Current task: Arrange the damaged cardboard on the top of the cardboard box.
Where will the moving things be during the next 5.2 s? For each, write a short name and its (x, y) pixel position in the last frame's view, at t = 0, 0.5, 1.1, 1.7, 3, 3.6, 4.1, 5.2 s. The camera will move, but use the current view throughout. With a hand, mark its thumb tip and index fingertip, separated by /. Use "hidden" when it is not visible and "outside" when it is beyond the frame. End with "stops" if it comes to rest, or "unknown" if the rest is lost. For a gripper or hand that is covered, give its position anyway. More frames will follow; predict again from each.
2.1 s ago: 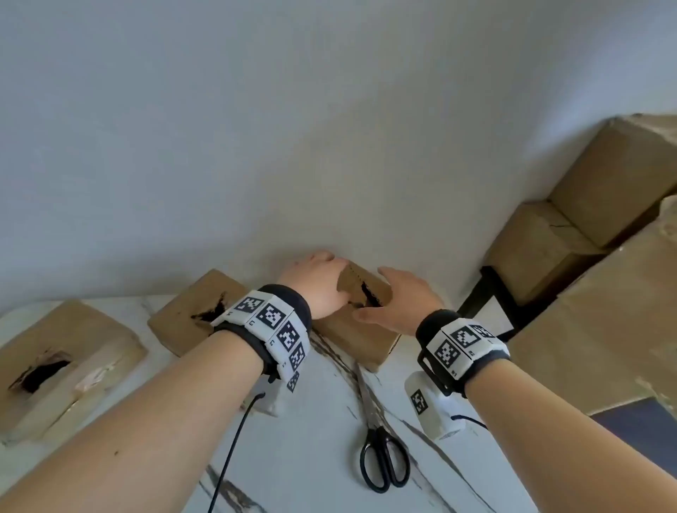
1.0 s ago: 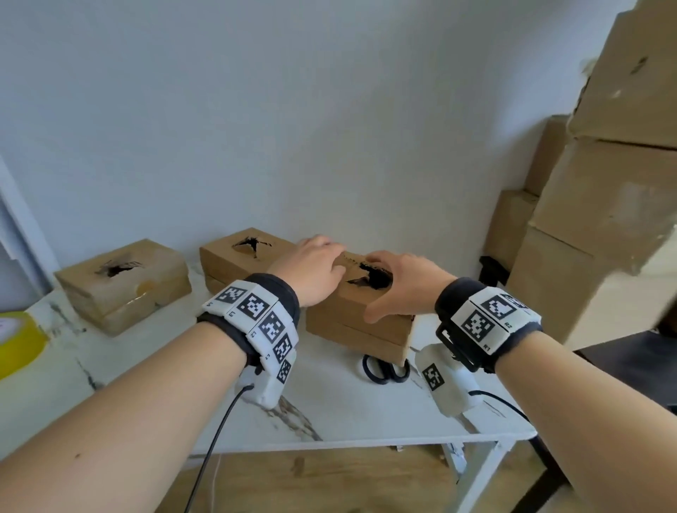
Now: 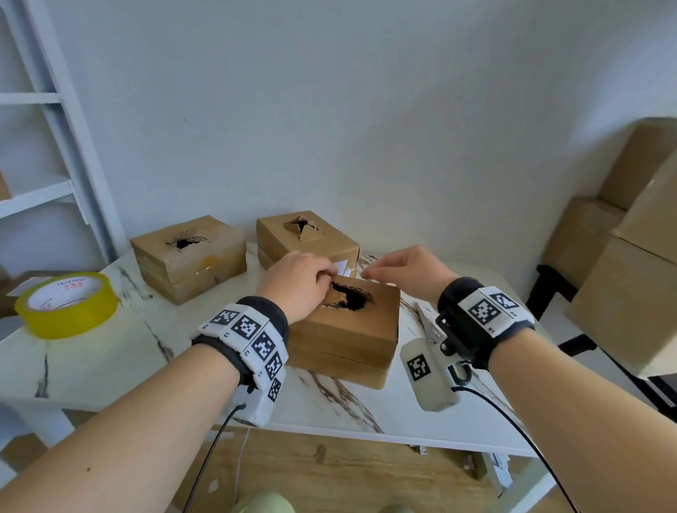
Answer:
left hand: (326, 267)/(339, 267) (328, 268)/(338, 264) (334, 292)/(336, 276) (314, 279)/(327, 282) (314, 268)/(324, 278) (312, 268)/(318, 277) (315, 268)/(319, 278) (352, 286)/(355, 282)
right hand: (365, 269)/(361, 274) (345, 289)/(347, 288) (350, 296)/(352, 292) (344, 297)/(341, 299) (333, 298)/(342, 306) (343, 302)/(344, 310) (346, 305)/(370, 308) (361, 310)/(368, 305)

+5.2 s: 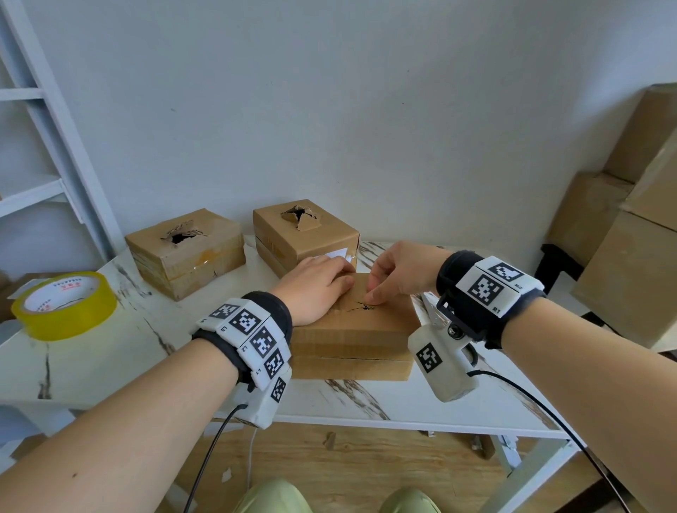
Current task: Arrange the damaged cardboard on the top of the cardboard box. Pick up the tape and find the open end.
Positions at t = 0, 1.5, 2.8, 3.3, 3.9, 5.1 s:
yellow roll of packing tape: (65, 305) (24, 302) (330, 195) (343, 188) (340, 198) (326, 181)
left hand: (353, 274)/(355, 269) (82, 308)/(73, 309) (342, 165)/(337, 184) (328, 162)/(335, 182) (341, 197)/(349, 200) (349, 191)/(341, 170)
right hand: (363, 297)/(370, 292) (114, 278)/(106, 281) (362, 197)/(350, 178) (357, 208)/(354, 190) (363, 198)/(346, 173) (342, 163)/(350, 166)

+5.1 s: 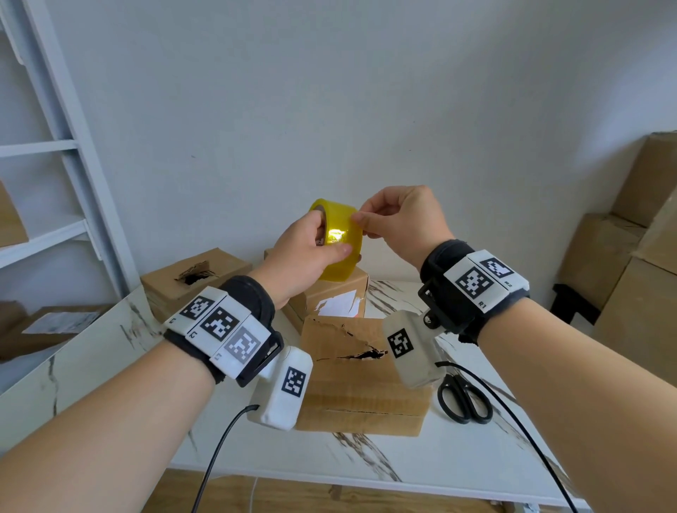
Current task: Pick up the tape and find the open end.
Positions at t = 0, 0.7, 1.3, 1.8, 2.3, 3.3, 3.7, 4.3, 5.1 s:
yellow roll of packing tape: (336, 239) (328, 231) (310, 228) (301, 232) (300, 235) (319, 241) (324, 239) (319, 244) (313, 262)
left hand: (359, 241)/(351, 219) (355, 231)/(348, 208) (340, 239)/(328, 220) (332, 249)/(319, 241) (332, 248)/(317, 234) (340, 244)/(339, 225) (339, 235)/(343, 224) (336, 239)/(341, 227) (330, 260)/(331, 249)
right hand: (352, 214)/(359, 218) (346, 205)/(348, 200) (345, 209)/(340, 205) (355, 222)/(345, 227) (344, 220)/(335, 213) (321, 212)/(315, 209) (317, 201)/(318, 194) (326, 198)/(324, 203) (338, 231)/(332, 231)

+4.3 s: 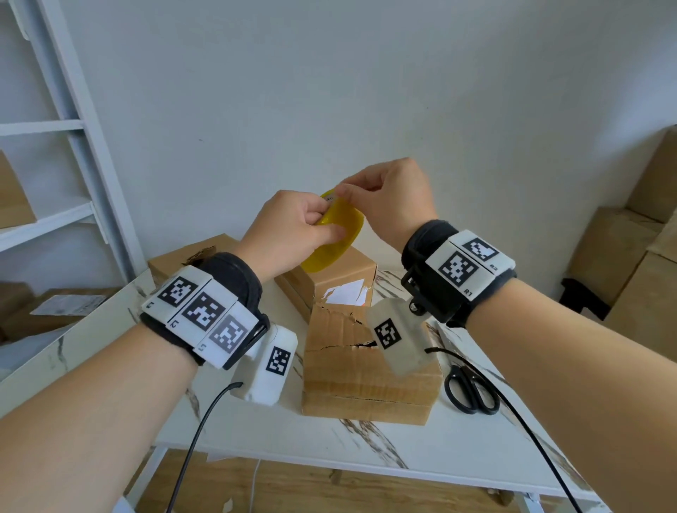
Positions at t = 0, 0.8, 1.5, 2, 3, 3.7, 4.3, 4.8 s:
yellow roll of packing tape: (331, 231) (324, 249) (321, 248) (322, 249) (299, 289) (230, 347) (252, 316) (277, 287)
left hand: (349, 226)/(354, 214) (341, 247)/(342, 236) (335, 234)/(342, 233) (338, 233)/(341, 234) (334, 242)/(297, 269) (287, 316)/(240, 313) (300, 274)/(252, 280) (309, 242)/(271, 272)
right hand: (339, 183)/(337, 189) (350, 218)/(344, 218) (357, 216)/(344, 211) (354, 218)/(352, 225) (369, 248)/(382, 250) (435, 314)/(449, 312) (422, 229)/(445, 228) (481, 239)/(501, 233)

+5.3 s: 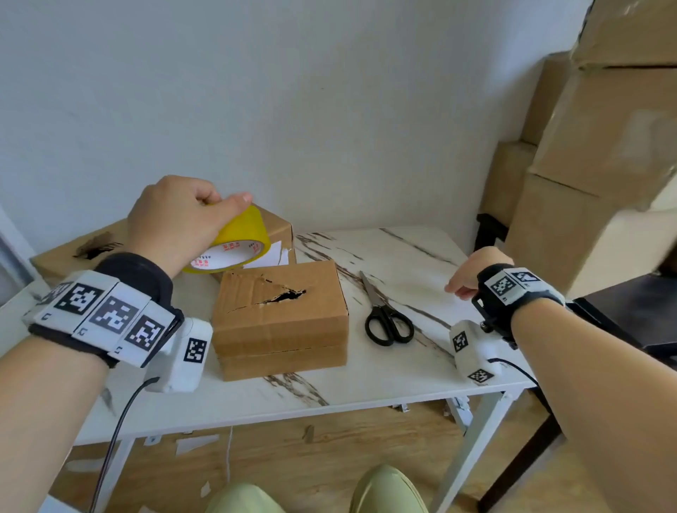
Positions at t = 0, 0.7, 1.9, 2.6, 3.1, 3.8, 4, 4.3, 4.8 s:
yellow roll of packing tape: (226, 240) (229, 229) (201, 195) (203, 209) (190, 204) (196, 216) stops
left hand: (249, 188)/(221, 221) (235, 169)/(205, 216) (187, 164)/(202, 172) (179, 153)/(181, 182) (160, 141)/(170, 164) (176, 151)/(175, 183) (170, 149)/(171, 181) (168, 151)/(167, 183) (165, 147)/(172, 181)
right hand: (445, 290)/(458, 290) (353, 216)/(353, 203) (254, 164)/(223, 148) (227, 188)/(231, 169) (209, 188)/(231, 180) (218, 190)/(223, 170) (208, 190)/(219, 167) (207, 192)/(219, 168) (209, 186)/(218, 173)

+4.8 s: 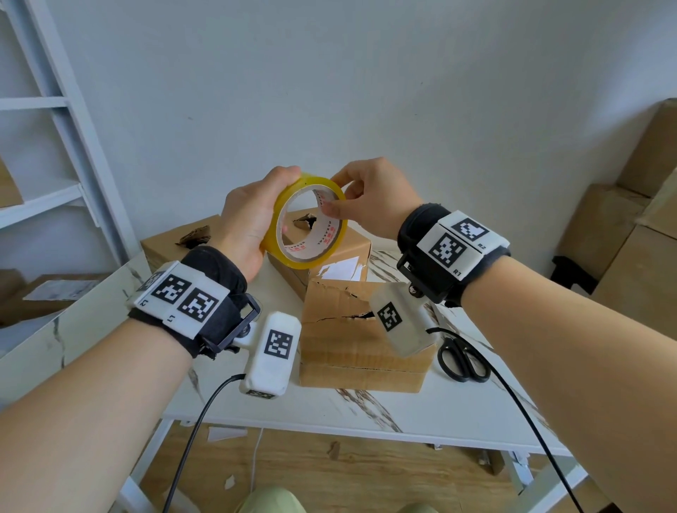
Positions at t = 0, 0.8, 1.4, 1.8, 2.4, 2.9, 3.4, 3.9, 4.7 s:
yellow roll of packing tape: (305, 222) (303, 212) (305, 207) (301, 210) (294, 206) (294, 204) (291, 201) stops
left hand: (297, 162)/(296, 193) (287, 156)/(287, 188) (284, 153)/(289, 183) (280, 156)/(286, 184) (265, 156)/(268, 192) (259, 157)/(265, 197) (255, 156)/(254, 197) (255, 159)/(260, 197) (255, 156)/(267, 195)
right hand: (320, 200)/(327, 189) (322, 210)/(328, 196) (329, 204)/(331, 181) (321, 205)/(325, 195) (318, 196)/(340, 210) (318, 186)/(338, 206) (321, 182)/(337, 208) (335, 207)/(334, 214) (328, 195)/(334, 206)

